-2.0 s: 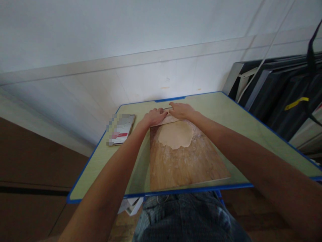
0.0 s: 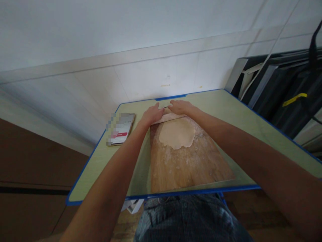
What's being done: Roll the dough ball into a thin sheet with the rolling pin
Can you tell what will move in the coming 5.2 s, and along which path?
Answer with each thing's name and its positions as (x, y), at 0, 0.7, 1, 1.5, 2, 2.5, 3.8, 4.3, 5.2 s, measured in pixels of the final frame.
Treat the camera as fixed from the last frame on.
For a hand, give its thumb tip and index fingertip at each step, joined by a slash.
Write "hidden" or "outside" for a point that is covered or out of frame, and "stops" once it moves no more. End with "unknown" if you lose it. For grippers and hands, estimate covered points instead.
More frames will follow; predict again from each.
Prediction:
wooden rolling pin: (169, 117) (170, 120) (169, 117) (166, 118) (165, 118) (165, 118) (164, 123) (164, 120) (165, 120)
left hand: (163, 108)/(159, 105) (166, 113)/(163, 112) (161, 107)/(160, 108) (162, 127)/(163, 119) (166, 131)/(164, 119) (171, 133)/(168, 119) (155, 124)/(155, 126) (156, 111)/(155, 116) (156, 114)/(156, 116)
right hand: (169, 107)/(171, 105) (171, 111)/(171, 109) (168, 108)/(171, 106) (170, 106)/(172, 107) (170, 107)/(171, 106) (170, 107)/(172, 107) (171, 113)/(170, 112) stops

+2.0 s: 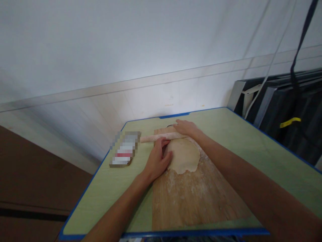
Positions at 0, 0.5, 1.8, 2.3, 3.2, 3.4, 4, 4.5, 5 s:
left hand: (170, 152)/(169, 139) (176, 154)/(173, 139) (159, 144)/(159, 146) (161, 130)/(160, 134) (161, 133)/(161, 134) (160, 129)/(159, 132) (162, 133)/(163, 132) (162, 124)/(161, 128) (162, 131)/(163, 128)
right hand: (174, 125)/(176, 124) (174, 126)/(176, 125) (175, 132)/(175, 130) (173, 128)/(174, 129) (174, 128)/(177, 129) (174, 127)/(176, 127) (173, 132)/(173, 132) (177, 124)/(178, 125) (178, 141)/(177, 136)

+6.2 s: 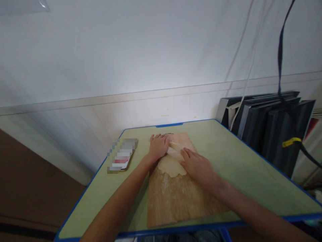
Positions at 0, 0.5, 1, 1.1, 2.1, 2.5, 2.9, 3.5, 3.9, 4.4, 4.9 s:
wooden rolling pin: (174, 153) (176, 149) (177, 148) (178, 147) (175, 145) (174, 148) (174, 143) (174, 148) (174, 143) (175, 148) (174, 144)
left hand: (167, 138)/(168, 137) (174, 136)/(173, 137) (175, 134)/(173, 136) (177, 133)/(174, 135) (173, 136)/(172, 138) (170, 141)/(169, 141) (173, 131)/(168, 134) (172, 140)/(169, 140) (171, 132)/(166, 133) (175, 141)/(172, 136) (173, 134)/(169, 137)
right hand: (182, 162)/(181, 153) (180, 156)/(179, 146) (179, 153)/(179, 145) (180, 152)/(179, 145) (178, 144)/(180, 142) (178, 150)/(176, 143) (180, 137)/(180, 136) (182, 144)/(180, 143) (182, 136)/(181, 133) (182, 144)/(180, 140) (182, 138)/(181, 137)

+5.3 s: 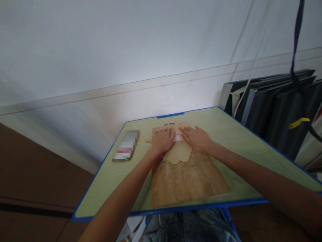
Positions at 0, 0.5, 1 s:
right hand: (182, 134)/(179, 129) (181, 126)/(181, 128) (179, 129)/(179, 127)

